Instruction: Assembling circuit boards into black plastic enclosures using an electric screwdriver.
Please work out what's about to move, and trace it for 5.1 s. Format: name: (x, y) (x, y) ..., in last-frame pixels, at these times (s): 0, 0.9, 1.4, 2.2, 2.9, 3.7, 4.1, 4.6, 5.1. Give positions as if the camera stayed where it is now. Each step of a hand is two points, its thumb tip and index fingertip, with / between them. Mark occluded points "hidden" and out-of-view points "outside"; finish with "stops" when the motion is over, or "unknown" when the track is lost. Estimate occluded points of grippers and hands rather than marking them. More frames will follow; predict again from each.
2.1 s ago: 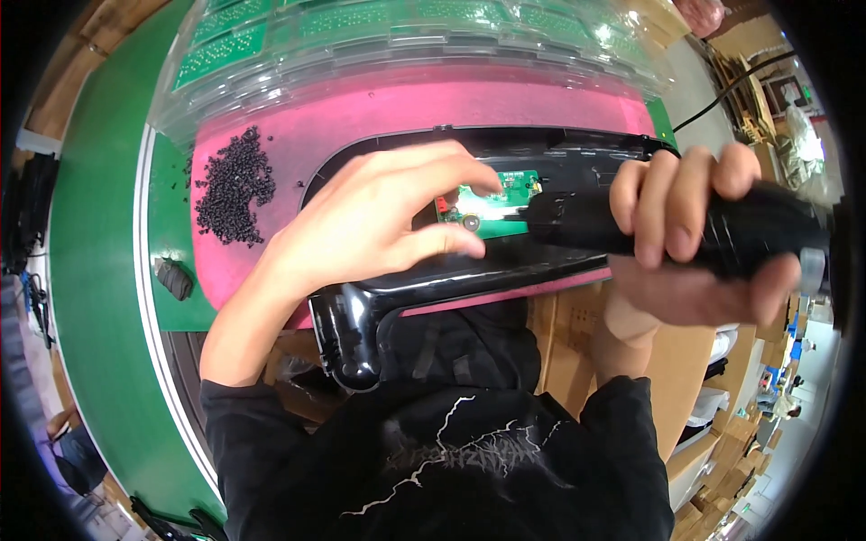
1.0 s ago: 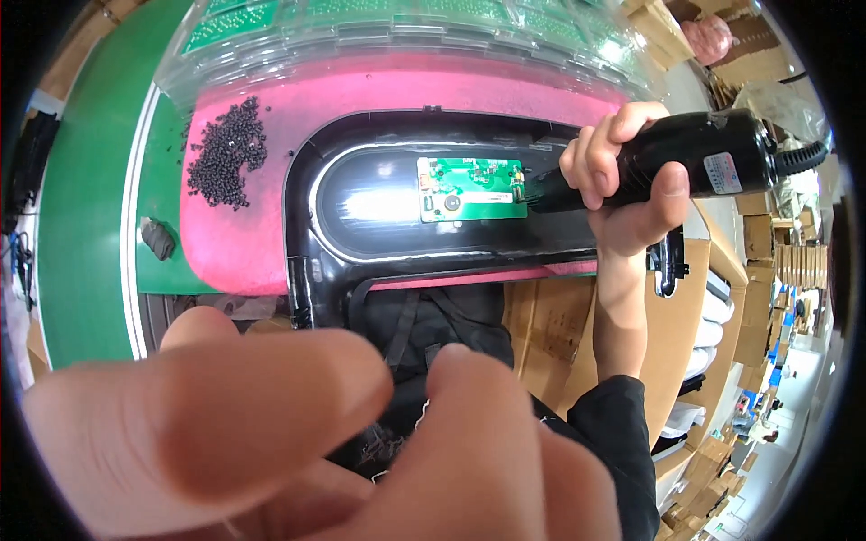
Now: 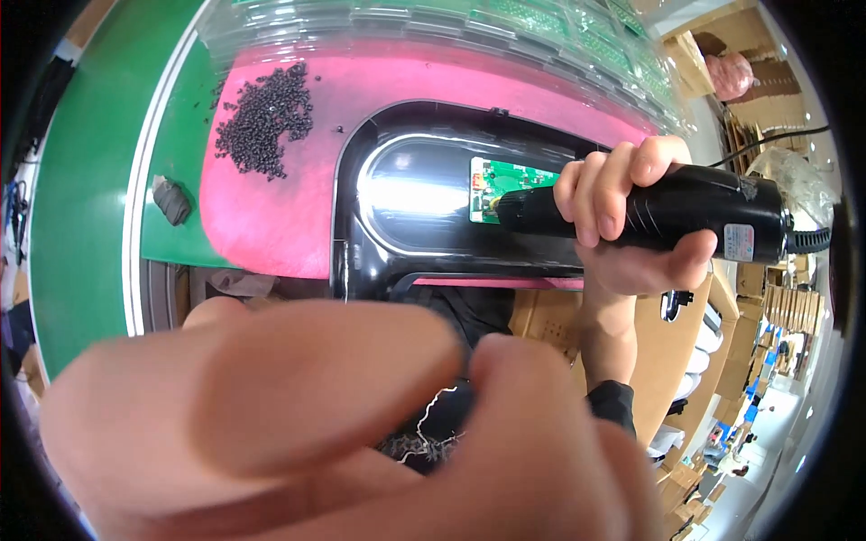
black electric screwdriver: (649, 212) (654, 180) (636, 131) (615, 110) stops
black plastic enclosure with circuit board: (480, 214) (480, 214) (508, 233) hidden hidden (50, 287) stops
black plastic enclosure: hidden hidden hidden (627, 407) (713, 390) (500, 203) (507, 205) (481, 205) (481, 205)
green circuit board: hidden hidden hidden hidden hidden hidden outside (529, 1) (562, 147)
left hand: (370, 357)/(436, 327) (449, 278)/(548, 256) (381, 308)/(361, 328) (43, 297)/(52, 264) unknown
right hand: (731, 279)/(642, 168) (672, 286)/(590, 172) (708, 108)/(682, 104) (684, 391)/(689, 402) (729, 382)/(729, 384) (599, 190)/(615, 151) outside (576, 4)/outside (648, 148)/(641, 130)

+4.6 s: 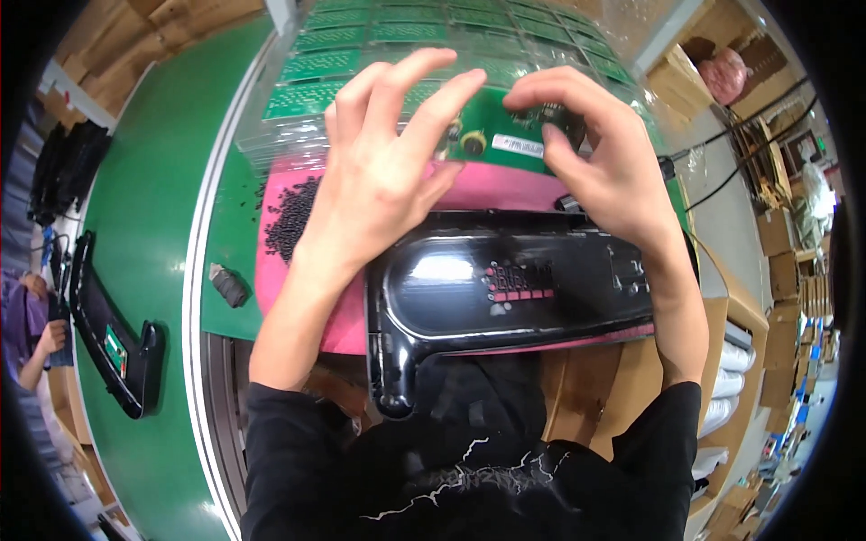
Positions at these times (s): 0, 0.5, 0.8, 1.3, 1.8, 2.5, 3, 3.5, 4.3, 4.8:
black electric screwdriver: (575, 203) (575, 203) (575, 203) (575, 203) (575, 203) (575, 203) (575, 203) (582, 158) (496, 116) (527, 92)
green circuit board: (511, 131) (545, 250) (522, 300) (500, 278) (495, 276) (501, 274) (504, 264) stops
left hand: (447, 166)/(480, 101) (490, 270)/(527, 192) (476, 321)/(498, 249) (469, 310)/(472, 241) (459, 309)/(470, 237) (455, 302)/(464, 234) (340, 184)/(341, 160) (319, 178)/(323, 168) (331, 193)/(333, 174) (335, 179)/(340, 167)
right hand: (547, 129)/(519, 100) (625, 234)/(617, 221) (569, 349)/(591, 270) (549, 301)/(560, 248) unknown

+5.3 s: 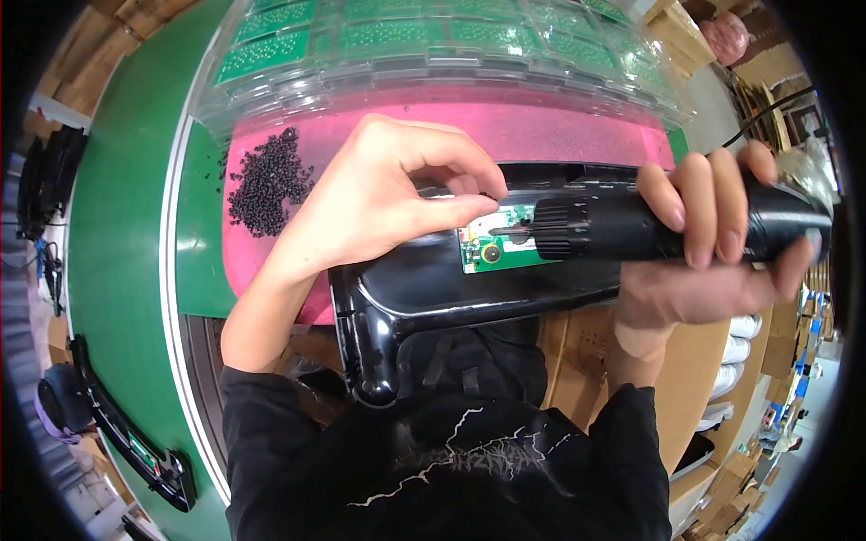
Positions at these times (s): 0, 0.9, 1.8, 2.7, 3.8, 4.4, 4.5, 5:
black electric screwdriver: (677, 225) (666, 257) (675, 192) (656, 228) (604, 181) (583, 139) (593, 154) (665, 256)
left hand: (481, 209)/(489, 187) (499, 221)/(509, 198) (445, 221)/(492, 218) (501, 210)/(506, 181) (435, 182)/(461, 160) (432, 191)/(444, 176) (437, 198)/(453, 179) (504, 235)/(525, 199)
right hand: (810, 260)/(765, 170) (754, 376)/(757, 260) (724, 195)/(658, 154) (781, 335)/(760, 211) (679, 190)/(571, 126) (536, 159)/(499, 107) (618, 169)/(535, 108) (800, 337)/(757, 222)

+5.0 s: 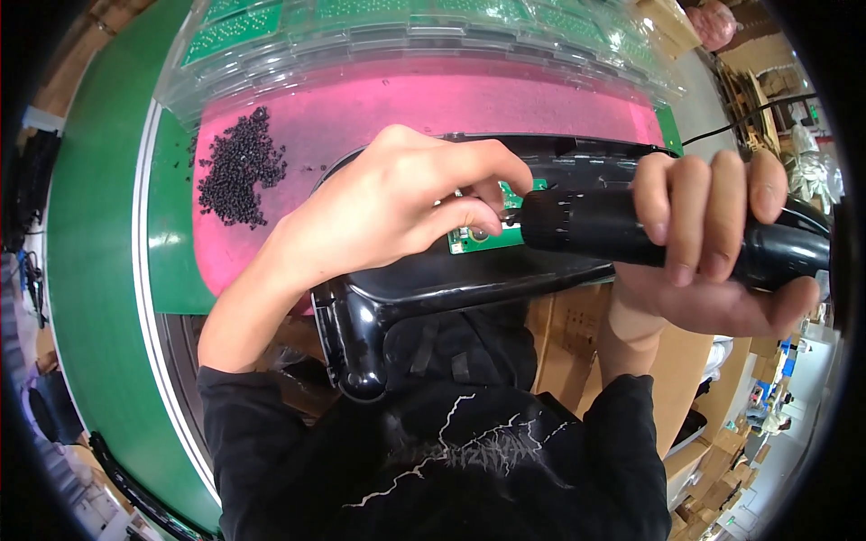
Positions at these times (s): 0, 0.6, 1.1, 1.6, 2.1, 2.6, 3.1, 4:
black electric screwdriver: (670, 234) (631, 225) (656, 245) (680, 266) (732, 239) (706, 229) (696, 211) (639, 99)
black plastic enclosure: (494, 250) (494, 250) (494, 250) (494, 250) (494, 250) (494, 250) (494, 250) outside
green circuit board: (494, 223) (494, 223) (494, 223) (494, 223) (494, 223) (494, 223) (494, 223) (281, 51)
left hand: (493, 218)/(514, 179) (438, 145)/(465, 103) (451, 194)/(492, 148) (514, 230)/(548, 181) (528, 272)/(540, 86) (430, 109)/(439, 60) (466, 124)/(460, 90) (119, 182)/(87, 160)
right hand: (809, 316)/(767, 199) (631, 306)/(542, 173) (754, 407)/(664, 193) (800, 378)/(790, 264) (804, 290)/(745, 192) (778, 262)/(710, 185) (748, 247)/(670, 170) (772, 308)/(786, 318)

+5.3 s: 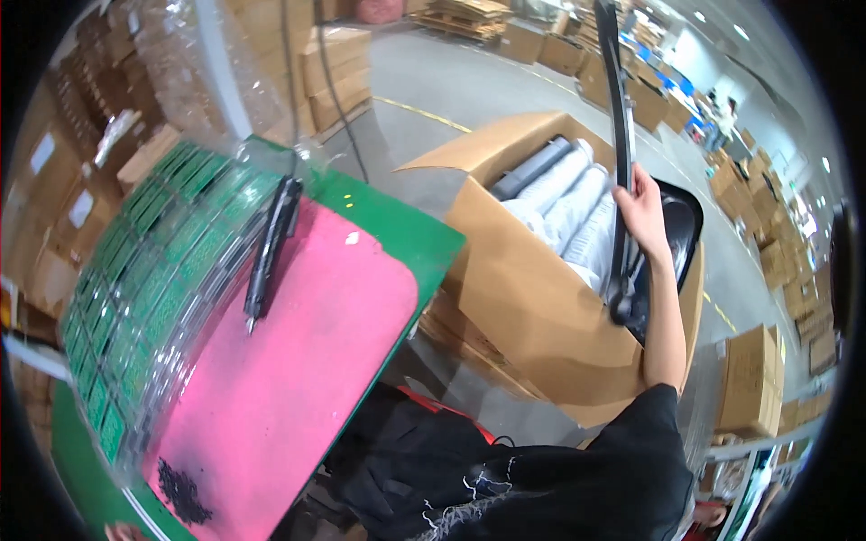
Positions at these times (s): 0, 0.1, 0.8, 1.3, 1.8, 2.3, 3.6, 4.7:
black plastic enclosure: (622, 156) (606, 130) (284, 406) (271, 410) (264, 408) stops
green circuit board: hidden hidden hidden hidden hidden hidden (263, 359) (284, 392)
left hand: (110, 509)/(100, 503) (110, 518)/(97, 505) (229, 406)/(217, 400) (214, 404)/(203, 397) (209, 401)/(203, 392) (190, 396)/(162, 374) (216, 437)/(176, 373) (243, 447)/(212, 407)
right hand: (618, 190)/(627, 194) (594, 186)/(613, 194) (251, 218)/(235, 200) (249, 157)/(216, 142) (248, 166)/(223, 160) (204, 187)/(169, 186) (219, 314)/(212, 306) (290, 379)/(254, 346)

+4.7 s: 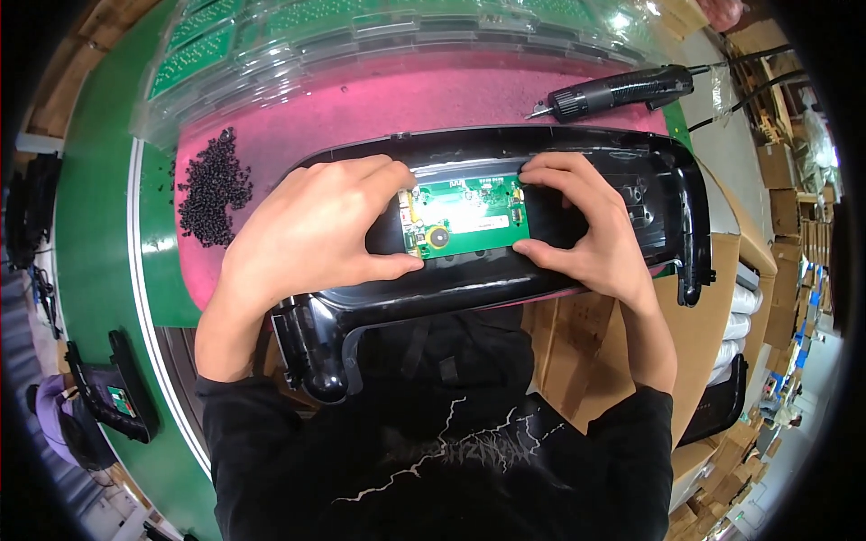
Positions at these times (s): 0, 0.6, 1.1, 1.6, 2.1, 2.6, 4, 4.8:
black electric screwdriver: (620, 92) (620, 92) (620, 92) (623, 35) (603, 64) (665, 172) (667, 109) (662, 159)
green circuit board: (464, 216) (480, 211) (481, 191) stops
left hand: (401, 259)/(404, 186) (405, 258)/(405, 187) (268, 168)/(261, 136) (239, 155)/(248, 145) (379, 123)/(388, 96) (397, 142)/(406, 115) (444, 165)/(462, 147) (447, 175)/(450, 151)
right hand: (530, 246)/(533, 183) (538, 241)/(537, 176) (692, 98)/(699, 67) outside (778, 72)/outside unknown

